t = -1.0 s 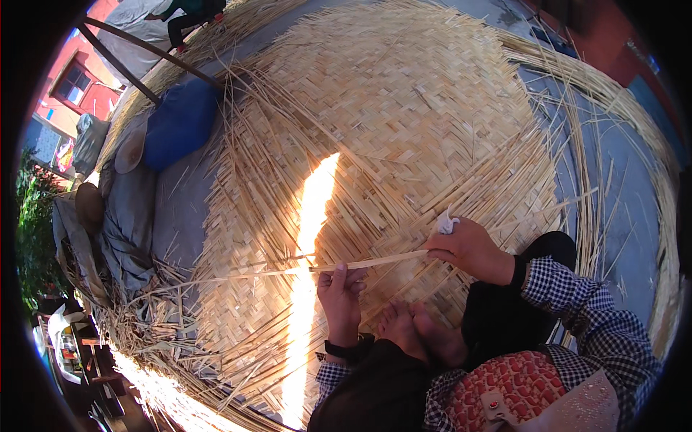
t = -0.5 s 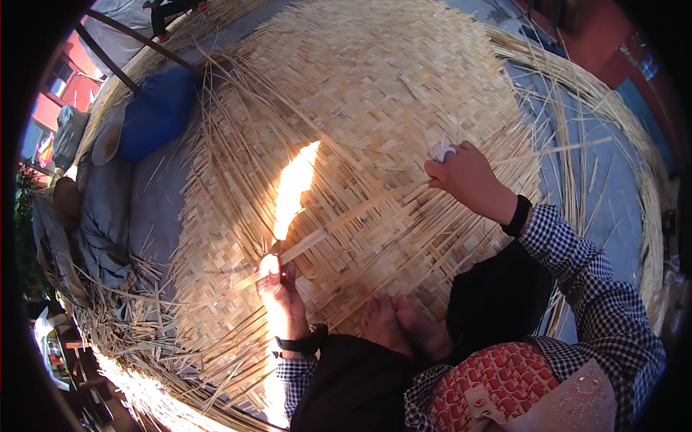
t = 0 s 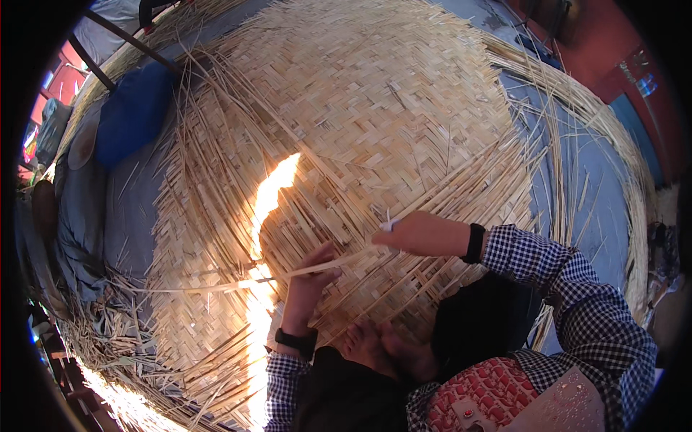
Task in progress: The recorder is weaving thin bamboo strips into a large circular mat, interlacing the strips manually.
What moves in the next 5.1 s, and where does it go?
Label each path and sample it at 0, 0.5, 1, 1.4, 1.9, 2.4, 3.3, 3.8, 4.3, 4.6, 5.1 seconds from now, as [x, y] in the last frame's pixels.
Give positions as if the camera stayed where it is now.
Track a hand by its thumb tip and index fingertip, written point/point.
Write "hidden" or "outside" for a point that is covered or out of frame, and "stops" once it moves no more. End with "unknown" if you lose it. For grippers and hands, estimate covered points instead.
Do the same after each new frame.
long thin bamboo strip: [333, 264] [349, 161] [347, 160] [308, 229] [315, 261] [311, 266] [304, 273] [309, 280] [308, 279] hidden hidden
bunch of loose bamboo mat strips: [265, 162] [282, 170] [278, 178] [246, 157] stops
small white cloth-wrapped tool: [388, 225] [361, 197] [356, 185] [369, 200] [378, 195] [414, 173] hidden hidden hidden hidden [386, 185]
left hand: [332, 268]/[330, 251] [318, 227]/[319, 215] [298, 198]/[325, 193] [255, 250]/[252, 254] [244, 328]/[244, 321] [302, 282]/[302, 274] [297, 294]/[306, 286] [292, 291]/[311, 288] [307, 294]/[307, 285] [294, 295]/[299, 285] [287, 290]/[287, 284]
right hand: [399, 245]/[388, 240] [366, 190]/[363, 185] [360, 178]/[350, 173] [363, 197]/[363, 193] [382, 215]/[386, 212] [408, 192]/[407, 193] [321, 229]/[328, 208] [321, 234]/[323, 217] [326, 233]/[323, 211] [323, 231]/[324, 211] [383, 205]/[384, 203]

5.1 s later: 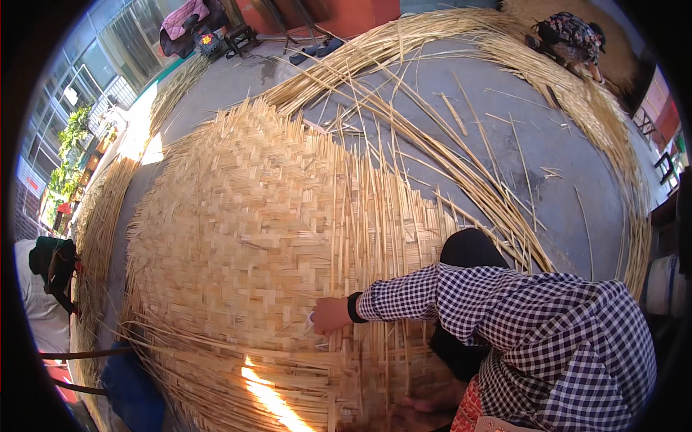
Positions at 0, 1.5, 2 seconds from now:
long thin bamboo strip: hidden [275, 380] [218, 422]
bunch of loose bamboo mat strips: [222, 367] [265, 399] [219, 378]
small white cloth-wrapped tool: [311, 319] [320, 382] [340, 388]
left hand: outside/[330, 428] [325, 409]/[318, 403] outside
right hand: [325, 333]/[324, 329] [330, 396]/[329, 391] [352, 398]/[343, 395]

